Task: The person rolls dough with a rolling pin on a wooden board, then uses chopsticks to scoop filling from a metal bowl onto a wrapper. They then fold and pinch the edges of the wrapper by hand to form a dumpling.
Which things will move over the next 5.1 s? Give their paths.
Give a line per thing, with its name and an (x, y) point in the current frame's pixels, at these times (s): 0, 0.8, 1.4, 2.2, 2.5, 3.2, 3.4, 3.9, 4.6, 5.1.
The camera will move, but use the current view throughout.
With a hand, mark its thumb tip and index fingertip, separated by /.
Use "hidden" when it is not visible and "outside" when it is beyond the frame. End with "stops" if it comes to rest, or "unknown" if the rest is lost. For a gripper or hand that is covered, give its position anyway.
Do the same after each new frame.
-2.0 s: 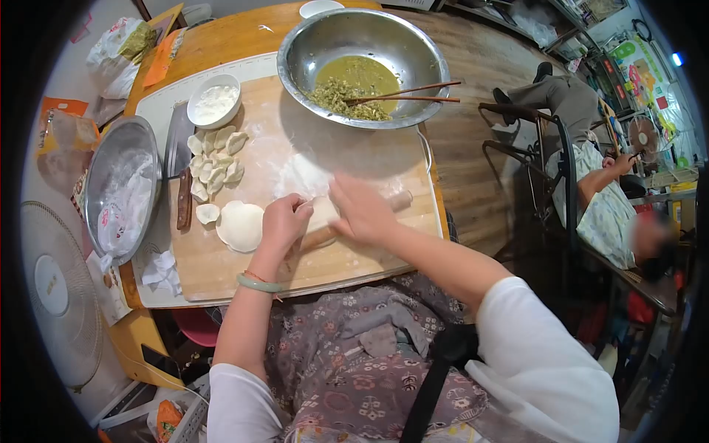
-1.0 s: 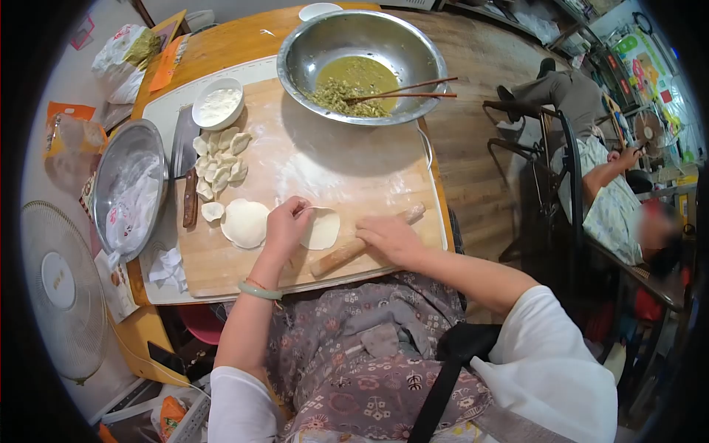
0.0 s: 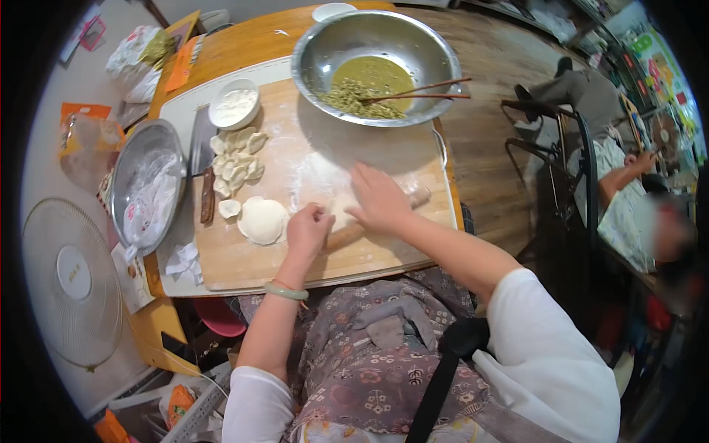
wooden rolling pin: (374, 219) (388, 245) (444, 186) (440, 201) (394, 188) (305, 134) stops
large metal bowl of filling: (376, 69) (376, 69) (376, 69) (376, 69) (376, 69) (379, 70) (393, 98) (416, 181) stops
pair of brown chopsticks: (415, 93) (415, 93) (415, 93) (415, 93) (415, 93) (415, 93) (415, 93) (415, 93) (432, 215) (434, 214)
round dumpling wrapper: (337, 216) (276, 212) (293, 196) (293, 196) (293, 196) (293, 196) (293, 196) (292, 197) (292, 210) (264, 247)
stack of dumpling wrappers: (263, 223) (275, 215) (293, 199) stops
left hand: (330, 220)/(320, 211) (285, 217)/(257, 206) (419, 217)/(416, 183) (390, 186)/(367, 158) (334, 200)/(310, 168) (303, 235)/(285, 209) (303, 234)/(285, 209) (296, 198)/(279, 186) (284, 221)/(281, 214) (246, 260)/(249, 230)
right hand: (349, 208)/(356, 170) (407, 246)/(402, 227) (454, 222)/(462, 209) (445, 238)/(452, 223) (402, 218)/(407, 200) (414, 124)/(415, 125) (418, 164)/(417, 162) (431, 270)/(423, 269) (460, 232)/(441, 212) (468, 236)/(458, 219)

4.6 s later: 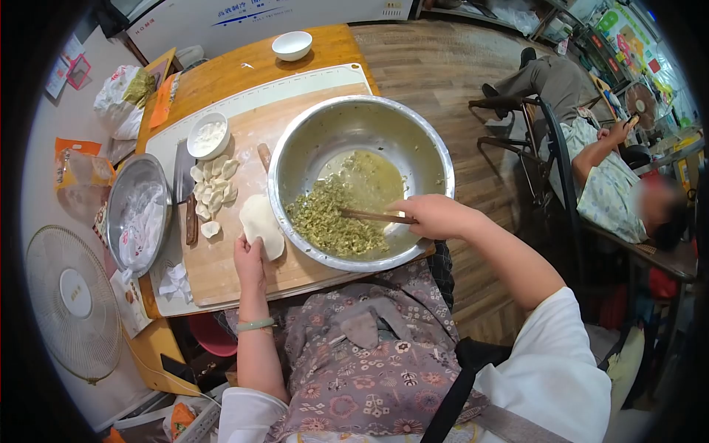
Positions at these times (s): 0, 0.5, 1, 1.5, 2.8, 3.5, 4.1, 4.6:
pair of brown chopsticks: (393, 217) (392, 215) (389, 188) (392, 172) (382, 216) (375, 207) (361, 197) (378, 184)
round dumpling wrapper: (261, 225) (236, 256) (249, 242) (219, 255) (267, 252) (262, 250) (253, 241) (270, 222)
left hand: (256, 236)/(254, 230) (221, 268)/(223, 243) (227, 256)/(231, 233) (193, 278)/(198, 246) (243, 253)/(253, 238) (239, 251)/(248, 232) (227, 240)/(240, 219) (244, 218)/(260, 196)
right hand: (414, 227)/(394, 210) (418, 228)/(407, 214) (412, 184)/(413, 177) (381, 175)/(378, 168) (374, 222)/(365, 217) (371, 211)/(361, 206) (359, 198)/(351, 193) (385, 186)/(377, 179)

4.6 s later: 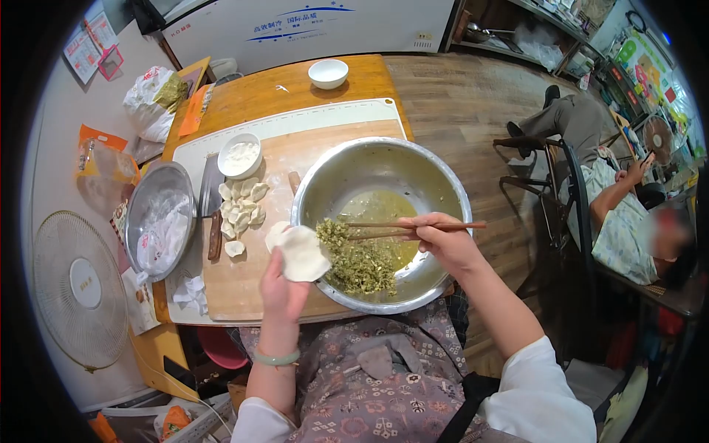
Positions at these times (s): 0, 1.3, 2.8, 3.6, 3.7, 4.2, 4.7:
pair of brown chopsticks: (410, 228) (411, 270) stops
round dumpling wrapper: (301, 254) (363, 255) (381, 261) (399, 252) (399, 252) (392, 262) (393, 272)
left hand: (275, 247)/(292, 227) (332, 244)/(357, 227) (368, 271)/(377, 252) (332, 246)/(334, 235) (338, 251)/(340, 234) (374, 279)/(381, 260) (383, 289)/(390, 272)
right hand: (416, 231)/(409, 223) (392, 227)/(352, 227) (366, 288)/(362, 234) (387, 274)/(389, 223) (386, 273)/(389, 222) (373, 284)/(372, 236) (371, 291)/(366, 252)

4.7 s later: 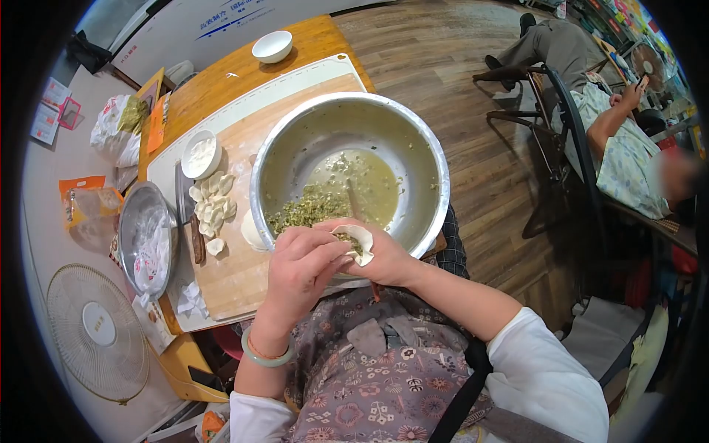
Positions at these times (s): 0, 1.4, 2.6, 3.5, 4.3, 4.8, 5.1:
round dumpling wrapper: (351, 244) (347, 237) (346, 239) (338, 236) (330, 244) (328, 246) (342, 255)
left hand: (344, 264)/(343, 245) (336, 241)/(328, 215) (336, 253)/(319, 242) (338, 249)/(322, 228) (327, 246)/(317, 235) (328, 249)/(326, 238) (351, 250)/(352, 233)
right hand: (331, 268)/(319, 226) (335, 247)/(327, 212) (341, 253)/(338, 220) (345, 251)/(333, 211) (342, 251)/(332, 211) (338, 259)/(326, 216) (342, 262)/(326, 222)

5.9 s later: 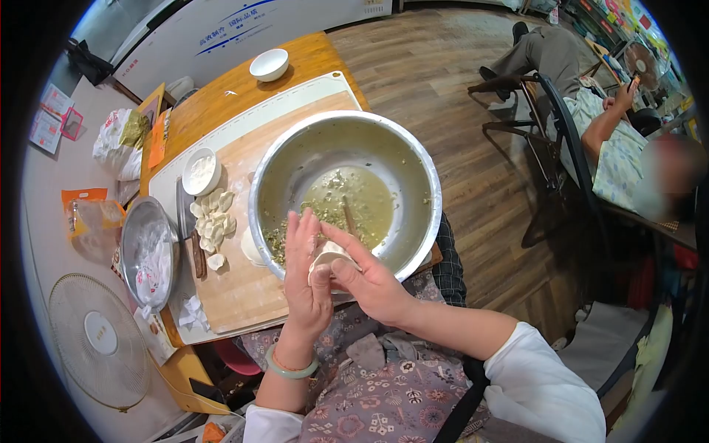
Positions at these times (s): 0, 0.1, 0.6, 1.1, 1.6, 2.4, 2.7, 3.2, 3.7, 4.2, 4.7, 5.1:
pair of brown chopsticks: (350, 225) (350, 225) (350, 225) (350, 225) (350, 225) (350, 225) (350, 225) (350, 225) (344, 258) (313, 237) (349, 226) (348, 231)
round dumpling wrapper: (330, 260) (333, 261) (328, 262) (326, 275) (299, 282) (276, 288) (274, 287) (230, 248) stops
round dumpling wrapper: (250, 246) (250, 246) (250, 246) (250, 246) (250, 246) (250, 246) (250, 246) (250, 246) (256, 243) (251, 242) (247, 265) (257, 294)
left hand: (328, 264)/(312, 218) (324, 258)/(314, 218) (307, 249)/(337, 255) (314, 261)/(338, 264) (300, 257)/(316, 258) (289, 302)/(260, 279) (277, 293)/(271, 286) (223, 248)/(222, 245) (259, 243)/(253, 236) (255, 253)/(252, 256) (227, 270)/(232, 258) (242, 298)/(248, 280)
right hand: (331, 267)/(321, 230) (335, 261)/(320, 228) (328, 258)/(316, 229) (321, 272)/(299, 244) (304, 261)/(293, 245) (302, 312)/(302, 247) (313, 296)/(305, 245) (323, 275)/(315, 237) (369, 268)/(353, 265) (313, 240)/(307, 231) (347, 232)/(335, 228) (350, 242)/(338, 236)

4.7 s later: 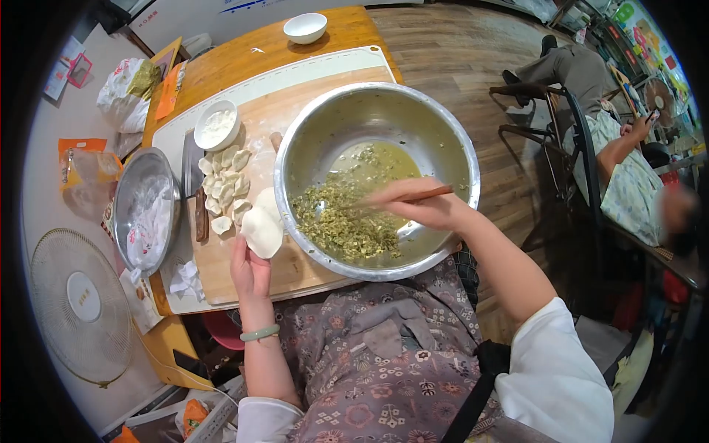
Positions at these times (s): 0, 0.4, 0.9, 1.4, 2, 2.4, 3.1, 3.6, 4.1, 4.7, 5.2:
pair of brown chopsticks: (401, 199) (398, 205) (398, 225) (385, 281) (384, 302) (360, 305) (394, 272) (403, 280) stops
round dumpling wrapper: (261, 231) (271, 265) (299, 262) (302, 263) (302, 263) (302, 265) (297, 275) (341, 258) (395, 231) (394, 228) (386, 238)
left hand: (238, 236)/(244, 222) (252, 269)/(260, 249) (276, 258)/(290, 238) (280, 261)/(293, 238) (279, 261)/(290, 237) (278, 263)/(289, 240) (273, 272)/(284, 249) (307, 246)/(329, 223) (394, 249)/(372, 211) (383, 258)/(385, 237) (365, 251)/(364, 240)
right hand: (389, 206)/(375, 200) (389, 217)/(375, 210) (392, 232)/(381, 224) (386, 290)/(369, 285) (384, 320)/(369, 313) (364, 323)/(345, 315) (389, 274)/(378, 267) (393, 202)/(369, 196) (428, 200)/(386, 194) (428, 197)/(385, 191) (373, 271)/(367, 210)

